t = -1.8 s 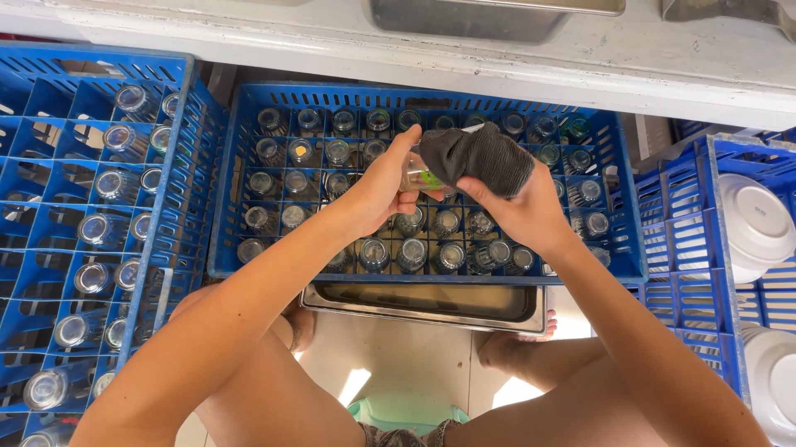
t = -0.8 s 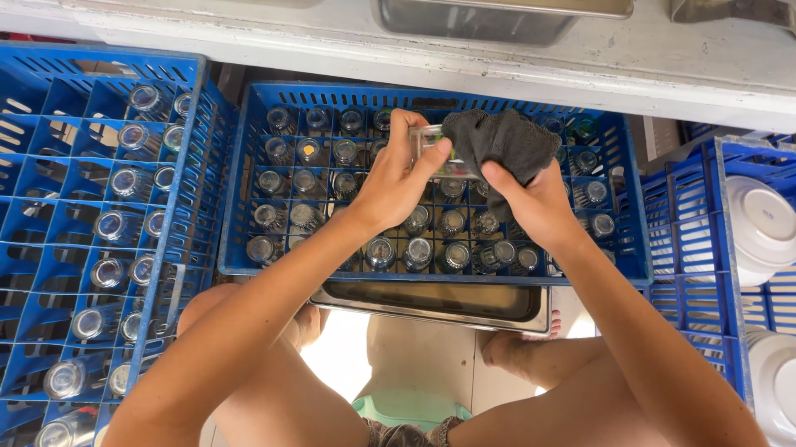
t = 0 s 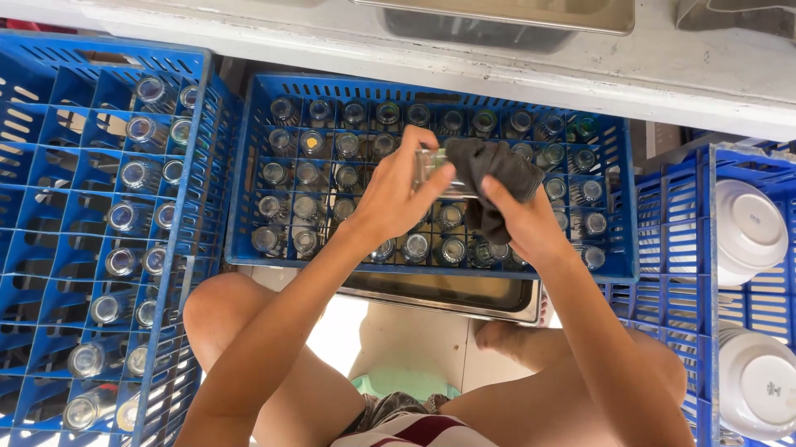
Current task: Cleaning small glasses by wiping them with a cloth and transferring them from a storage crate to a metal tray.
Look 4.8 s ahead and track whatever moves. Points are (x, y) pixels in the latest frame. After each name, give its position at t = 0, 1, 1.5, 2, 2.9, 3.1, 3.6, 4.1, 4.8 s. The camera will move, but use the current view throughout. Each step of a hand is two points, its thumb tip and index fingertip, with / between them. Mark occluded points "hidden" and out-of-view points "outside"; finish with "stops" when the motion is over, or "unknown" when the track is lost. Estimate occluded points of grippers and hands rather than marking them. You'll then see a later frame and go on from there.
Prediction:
clear glass with red and green print: (443, 174) (433, 173) (446, 166) (457, 148) (425, 163) (424, 162) (430, 168) (424, 183) (439, 164)
dark gray cloth: (495, 176) (491, 181) (512, 179) (479, 187) (433, 216) (436, 212) (471, 213) (422, 227) (429, 208)
left hand: (452, 170)/(435, 153) (433, 154)/(431, 167) (466, 181)/(432, 161) (427, 137)/(445, 135) (426, 141)/(422, 125) (430, 143)/(438, 127) (433, 144)/(439, 119) (442, 158)/(428, 150) (435, 146)/(432, 144)
right hand: (480, 174)/(474, 164) (481, 187)/(484, 181) (504, 183)/(503, 160) (458, 206)/(476, 164) (415, 234)/(425, 229) (416, 229)/(412, 214) (478, 198)/(450, 186) (412, 243)/(416, 223) (422, 230)/(415, 216)

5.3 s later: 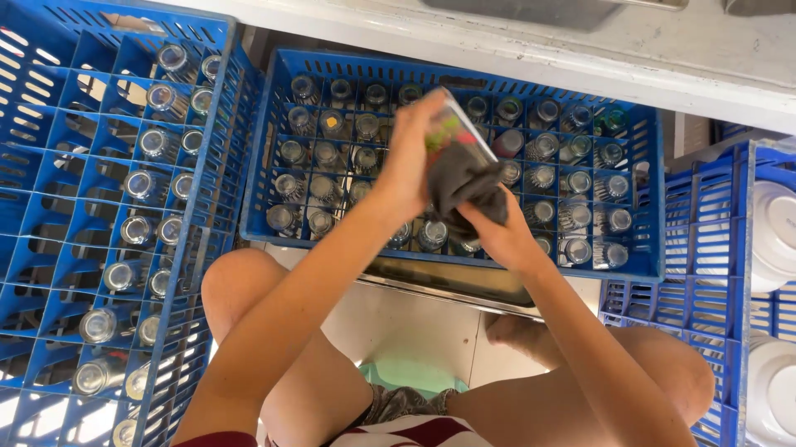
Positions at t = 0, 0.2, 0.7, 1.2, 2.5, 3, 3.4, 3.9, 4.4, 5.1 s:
clear glass with red and green print: (455, 132) (462, 136) (456, 155) (447, 141) (442, 137) (445, 141) (476, 162) (497, 167) (486, 192) (475, 204)
dark gray cloth: (465, 186) (472, 194) (515, 161) (508, 168) (572, 149) (522, 161) (507, 175) (523, 179) (503, 199) hidden
left hand: (444, 93)/(442, 112) (474, 116)/(459, 109) (454, 113)/(462, 123) (427, 103)/(458, 119) (434, 92)/(426, 99) (436, 100)/(434, 102) (495, 161)/(490, 138) (475, 137)/(479, 132) (474, 146)/(480, 172) (475, 161)/(467, 180)
right hand: (457, 201)/(454, 193) (454, 208)/(447, 203) (501, 171)/(515, 148) (473, 181)/(500, 153) (578, 134)/(565, 137) (498, 163)/(512, 136) (471, 180)/(485, 144) (480, 186)/(511, 146) (476, 214)/(490, 178) (471, 221)/(477, 191)

